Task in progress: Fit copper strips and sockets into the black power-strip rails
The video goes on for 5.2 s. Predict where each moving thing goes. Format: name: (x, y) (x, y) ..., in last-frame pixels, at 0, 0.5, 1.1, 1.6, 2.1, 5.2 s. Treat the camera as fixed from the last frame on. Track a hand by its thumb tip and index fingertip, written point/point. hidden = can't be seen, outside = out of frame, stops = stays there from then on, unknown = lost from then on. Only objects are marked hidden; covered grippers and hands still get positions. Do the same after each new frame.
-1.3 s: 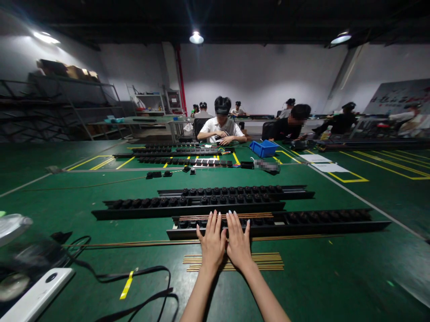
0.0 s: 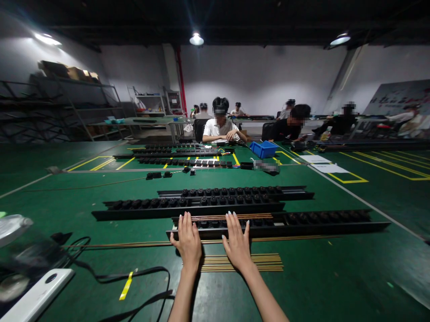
black power-strip rail with sockets and copper strips: (277, 225) (277, 225) (277, 225) (277, 225) (277, 225) (221, 229)
left hand: (194, 226)/(189, 212) (201, 227)/(197, 213) (216, 229)/(216, 214) (230, 233)/(228, 216) (233, 234)/(228, 216) (124, 229)/(109, 227)

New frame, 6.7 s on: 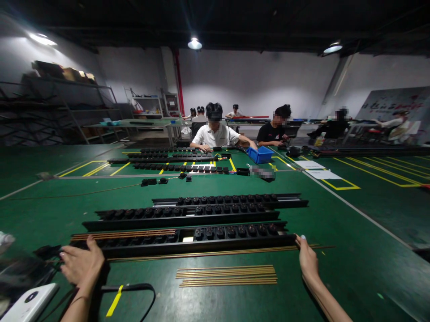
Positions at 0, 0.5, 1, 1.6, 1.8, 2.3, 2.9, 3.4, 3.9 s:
bunch of short copper strips: (227, 276) (227, 276) (227, 276) (227, 276) (230, 277) (239, 268) (241, 265) stops
left hand: (92, 239)/(63, 246) (87, 240)/(57, 248) (82, 239)/(54, 253) (181, 277)/(169, 261) (201, 282)/(184, 261) (219, 273)/(200, 259) (222, 274)/(209, 255) (229, 282)/(226, 260) (230, 280)/(225, 257)
right hand: (303, 237)/(295, 236) (298, 235)/(291, 236) (299, 236)/(292, 237) (302, 237)/(292, 232) (298, 235)/(290, 228) (303, 245)/(302, 238) (243, 287)/(243, 258) (242, 285)/(243, 258) (264, 270)/(258, 251)

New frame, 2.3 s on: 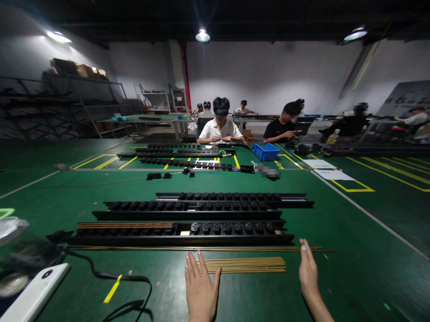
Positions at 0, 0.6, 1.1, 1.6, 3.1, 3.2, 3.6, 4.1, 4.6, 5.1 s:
left hand: (216, 268)/(198, 253) (219, 269)/(207, 251) (225, 278)/(223, 257) (227, 276)/(223, 253) (226, 276)/(222, 253) (226, 276)/(221, 253) (227, 281)/(226, 257) (230, 290)/(227, 264) (229, 302)/(227, 273) (221, 285)/(226, 274)
right hand: (304, 248)/(304, 240) (239, 284)/(241, 256) (238, 282)/(241, 256) (261, 269)/(256, 250) (292, 257)/(284, 252) (276, 261)/(271, 252) (243, 291)/(241, 262) (240, 299)/(241, 268) (239, 304)/(242, 275) (254, 279)/(247, 278)

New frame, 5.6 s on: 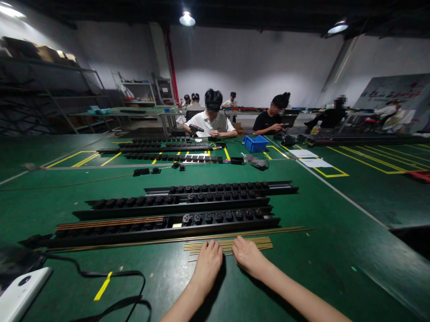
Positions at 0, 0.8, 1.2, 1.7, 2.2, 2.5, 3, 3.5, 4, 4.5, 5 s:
single copper strip: (228, 251) (221, 212) (223, 211) stops
left hand: (216, 252)/(219, 253) (202, 221)/(212, 206) (204, 224)/(211, 207) (207, 224)/(210, 208) (211, 224)/(210, 209) (211, 225)/(210, 209) (215, 223)/(215, 209) (222, 222)/(221, 208) (220, 225)/(220, 209) (224, 223)/(220, 208) (224, 223)/(220, 208)
right hand: (238, 251)/(236, 254) (231, 211)/(227, 211) (231, 211)/(227, 211) (230, 210)/(227, 211) (229, 211)/(226, 212) (232, 211)/(228, 209) (233, 218)/(230, 206) (232, 218)/(230, 206) (219, 224)/(222, 207) (234, 220)/(237, 204) (242, 220)/(244, 204)

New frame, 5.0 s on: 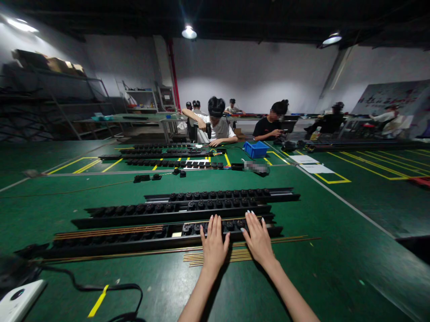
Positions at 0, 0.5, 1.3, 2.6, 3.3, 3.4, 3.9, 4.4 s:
left hand: (226, 232)/(221, 217) (226, 233)/(222, 217) (225, 233)/(221, 217) (221, 235)/(222, 218) (214, 231)/(211, 216) (211, 231)/(209, 216) (203, 231)/(200, 216) (198, 231)/(195, 217)
right hand: (244, 229)/(245, 213) (252, 228)/(256, 211) (243, 227)/(248, 211) (218, 235)/(221, 218) (226, 231)/(222, 217) stops

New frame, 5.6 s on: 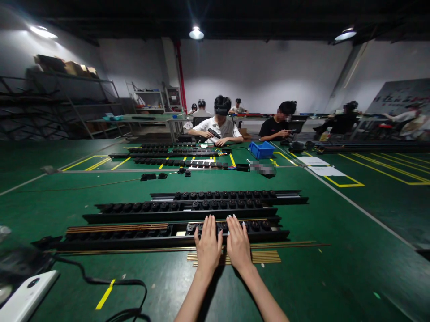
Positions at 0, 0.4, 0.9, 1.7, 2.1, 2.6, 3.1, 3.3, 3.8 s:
left hand: (220, 231)/(216, 216) (225, 229)/(223, 217) (228, 233)/(228, 219) stops
right hand: (233, 236)/(227, 219) (232, 235)/(227, 219) (230, 235)/(227, 219) (237, 232)/(237, 217) (243, 231)/(243, 216) (252, 231)/(252, 216) (257, 231)/(255, 217) (256, 229)/(255, 216) (243, 230)/(245, 215)

